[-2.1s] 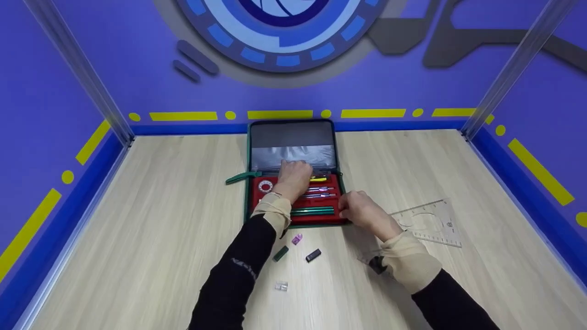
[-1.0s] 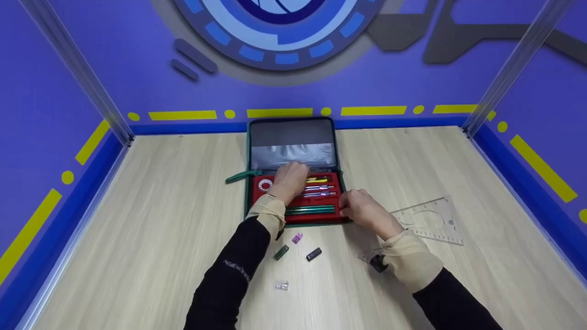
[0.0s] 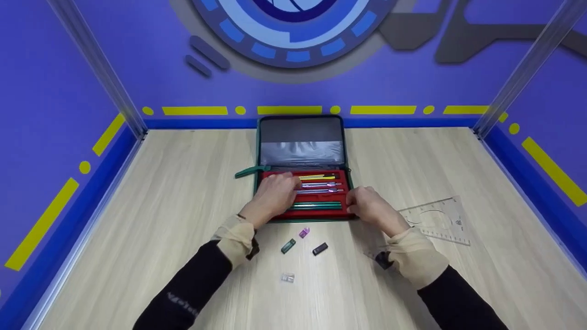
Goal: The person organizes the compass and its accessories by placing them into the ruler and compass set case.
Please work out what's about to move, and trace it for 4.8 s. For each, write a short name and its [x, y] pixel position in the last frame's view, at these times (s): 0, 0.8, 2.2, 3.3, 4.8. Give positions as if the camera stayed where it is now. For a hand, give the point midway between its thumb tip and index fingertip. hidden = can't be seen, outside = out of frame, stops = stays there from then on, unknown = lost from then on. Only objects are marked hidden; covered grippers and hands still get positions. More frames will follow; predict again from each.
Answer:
left hand: [301, 192] [302, 260] [299, 262] [303, 211] [293, 175]

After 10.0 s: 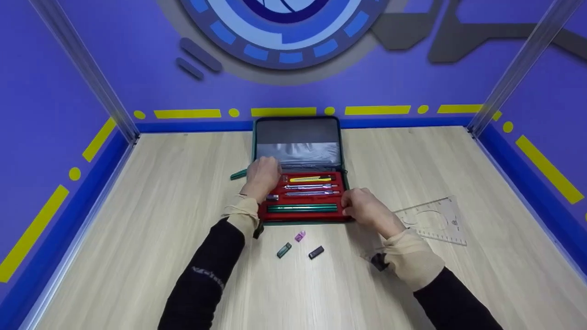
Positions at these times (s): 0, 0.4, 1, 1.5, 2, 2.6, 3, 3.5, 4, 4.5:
small green lead case: [284, 250] [284, 250] [284, 250] [284, 250] [284, 250] [288, 248] [286, 245] [282, 229] [284, 201] [294, 197]
left hand: [282, 177] [279, 185] [280, 213] [282, 238] [285, 250] [290, 253] [290, 248] [288, 234] [289, 205] [298, 197]

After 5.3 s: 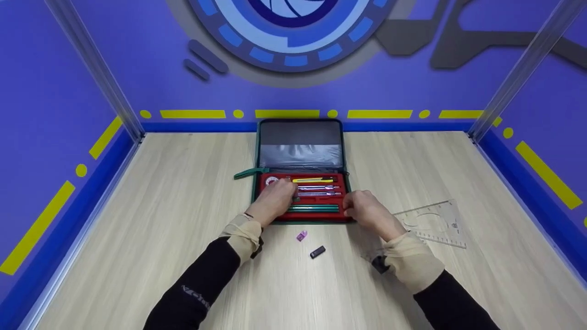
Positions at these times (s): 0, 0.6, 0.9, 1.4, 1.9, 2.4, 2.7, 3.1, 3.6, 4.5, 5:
small black lead case: [317, 252] [317, 252] [317, 252] [317, 252] [317, 252] [317, 252] [324, 250] [323, 254] [323, 235] [310, 196] [311, 198]
left hand: [296, 199] [292, 194] [292, 196] [301, 199] [306, 223] [324, 251] [322, 255] [318, 253] [327, 238] [315, 195] [313, 198]

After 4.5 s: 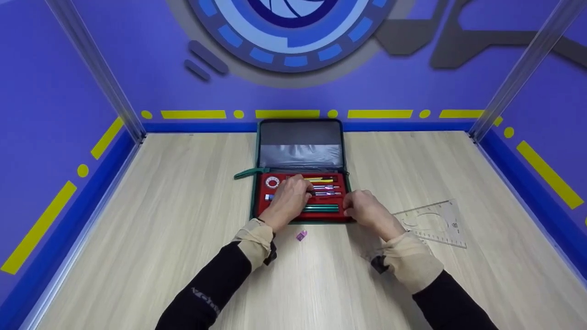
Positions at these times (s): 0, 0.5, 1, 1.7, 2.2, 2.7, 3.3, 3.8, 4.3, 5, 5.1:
left hand: [315, 195] [313, 198] [313, 201] [311, 199] [296, 196] [259, 201] [260, 203] [263, 206] stops
right hand: [349, 216] [349, 215] [349, 215] [349, 215] [349, 215] [348, 215] [349, 214] [344, 220] [311, 235] [300, 242] [302, 242]

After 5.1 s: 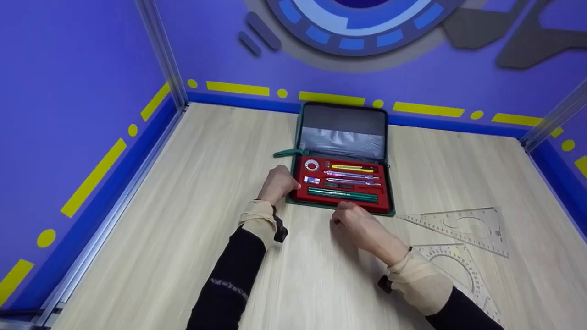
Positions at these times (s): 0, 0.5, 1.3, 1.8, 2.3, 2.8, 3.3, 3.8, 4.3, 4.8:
small pink compass attachment: [337, 222] [351, 206] [373, 182] [372, 184] [371, 184] [373, 185] stops
right hand: [337, 227] [341, 227] [381, 187] [378, 191] [376, 191] [378, 191] [377, 190] [378, 193] [384, 190] [388, 188]

